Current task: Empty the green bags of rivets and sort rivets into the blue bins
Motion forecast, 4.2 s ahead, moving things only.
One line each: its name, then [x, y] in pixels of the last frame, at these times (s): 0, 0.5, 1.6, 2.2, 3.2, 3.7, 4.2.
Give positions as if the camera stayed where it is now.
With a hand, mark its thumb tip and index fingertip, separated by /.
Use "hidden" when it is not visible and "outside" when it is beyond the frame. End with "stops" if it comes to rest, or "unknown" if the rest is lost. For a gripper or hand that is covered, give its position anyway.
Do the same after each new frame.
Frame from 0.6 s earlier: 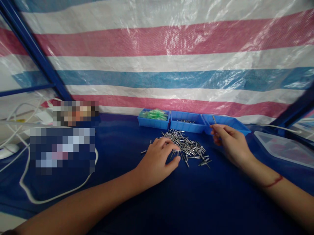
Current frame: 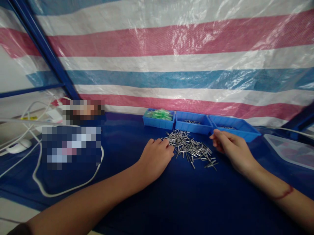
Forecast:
silver metal rivet: hidden [194, 165] [192, 156] [190, 151] hidden hidden hidden
left hand: [172, 153]/[169, 155] [195, 158]/[194, 160] [191, 155]/[191, 156] [185, 150]/[186, 151] [180, 156]/[176, 156] [185, 154]/[184, 156] [191, 158]/[191, 158]
right hand: [213, 131]/[211, 140] [189, 169]/[187, 169] [191, 162]/[188, 164] [194, 157]/[192, 155] [217, 131]/[216, 128] [192, 161]/[186, 158] [192, 161]/[187, 164]

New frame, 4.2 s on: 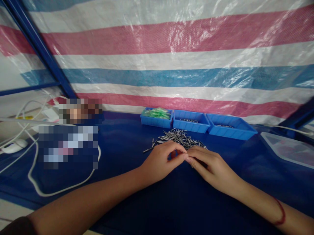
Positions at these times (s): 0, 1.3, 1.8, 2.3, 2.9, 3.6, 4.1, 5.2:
silver metal rivet: hidden hidden hidden hidden hidden [188, 154] [189, 152] [196, 132]
left hand: [186, 156]/[186, 156] [186, 152]/[186, 152] [182, 151]/[183, 152] [169, 153]/[166, 151] [177, 149]/[177, 149] [188, 158]/[189, 157] [189, 157]/[190, 164] [184, 152]/[184, 146]
right hand: [188, 159]/[183, 163] [188, 157]/[183, 158] [194, 154]/[192, 155] [225, 124]/[224, 124] [197, 146]/[194, 143] [191, 157]/[188, 155] [191, 155]/[189, 156] [200, 140]/[197, 141]

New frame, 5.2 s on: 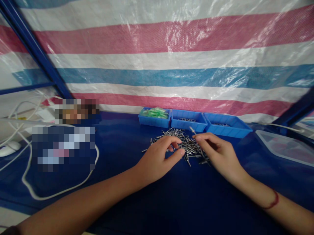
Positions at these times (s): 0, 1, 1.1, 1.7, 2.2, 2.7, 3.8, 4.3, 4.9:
silver metal rivet: hidden [177, 150] [182, 152] [185, 152] [185, 154] [185, 153] hidden hidden hidden
silver metal rivet: hidden hidden hidden hidden hidden hidden [164, 151] [175, 148] [186, 154]
left hand: [182, 151]/[182, 146] [175, 150]/[173, 150] [178, 152]/[176, 151] [184, 153]/[186, 152] [183, 153]/[185, 153] [184, 153]/[186, 153] [158, 149]/[162, 149] [174, 149]/[174, 151] [185, 159]/[185, 161]
right hand: [198, 139]/[195, 140] [190, 152]/[188, 153] [187, 159]/[184, 157] [186, 158]/[182, 160] [186, 159]/[182, 162] [186, 159]/[182, 162] [230, 116]/[228, 124] [192, 145]/[191, 144] [187, 157]/[186, 155]

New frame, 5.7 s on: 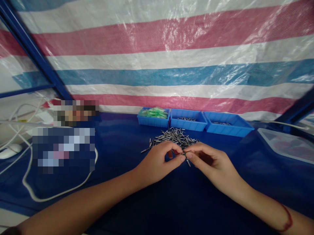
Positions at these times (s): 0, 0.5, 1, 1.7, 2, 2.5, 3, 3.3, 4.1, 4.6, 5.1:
silver metal rivet: hidden hidden hidden hidden hidden [184, 155] [184, 154] [184, 154] [185, 154] [185, 153] [193, 130]
left hand: [183, 158]/[183, 157] [184, 156]/[180, 155] [163, 147]/[157, 149] [151, 150]/[147, 152] [159, 145]/[156, 148] [180, 158]/[182, 159] [183, 160]/[184, 159] [184, 159]/[184, 161] [186, 158]/[187, 162] [186, 159]/[184, 158] [179, 155]/[176, 149]
right hand: [187, 155]/[184, 154] [184, 157]/[182, 160] [224, 117]/[222, 123] [215, 123]/[212, 133] [192, 147]/[193, 154] [186, 159]/[185, 159] [187, 158]/[184, 157] [187, 158]/[185, 157] [188, 156]/[186, 157] [188, 157]/[185, 155] [198, 136]/[197, 139]

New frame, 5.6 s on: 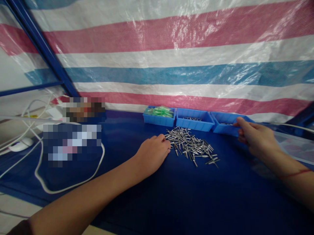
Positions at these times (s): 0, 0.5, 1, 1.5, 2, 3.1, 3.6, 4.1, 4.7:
silver metal rivet: hidden hidden [191, 153] [194, 153] [194, 152] [192, 144] hidden hidden hidden
silver metal rivet: hidden hidden hidden [187, 167] [187, 167] hidden [187, 164] [188, 153] [192, 154]
left hand: [169, 149]/[168, 151] [176, 146]/[175, 149] [189, 153]/[189, 156] [192, 158]/[191, 157] [194, 157]/[194, 159] [191, 157]/[188, 144] [185, 163]/[182, 164] [188, 152]/[188, 156] [191, 153]/[194, 155]
right hand: [235, 118]/[235, 125] [200, 148]/[199, 148] [195, 157]/[192, 155] [198, 155]/[195, 152] [197, 155]/[194, 153] [199, 146]/[196, 150] [238, 118]/[238, 125] [203, 145]/[200, 140] [193, 159]/[187, 156]

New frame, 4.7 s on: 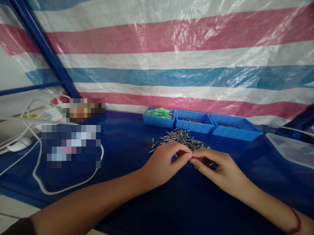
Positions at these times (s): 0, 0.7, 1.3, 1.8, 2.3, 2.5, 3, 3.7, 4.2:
silver metal rivet: hidden hidden hidden hidden hidden hidden hidden [187, 159] [190, 153]
left hand: [191, 155]/[193, 157] [190, 152]/[192, 154] [187, 152]/[191, 151] [186, 152]/[190, 152] [187, 163]/[191, 158] [187, 164]/[188, 162] [181, 160]/[185, 159] [184, 160]/[182, 160] [186, 155]/[186, 156]
right hand: [192, 161]/[186, 158] [191, 161]/[185, 161] [195, 155]/[194, 154] [197, 155]/[197, 155] [235, 121]/[236, 121] [227, 125]/[226, 123] [205, 144]/[202, 144] [200, 151]/[196, 151] [195, 157]/[191, 154]

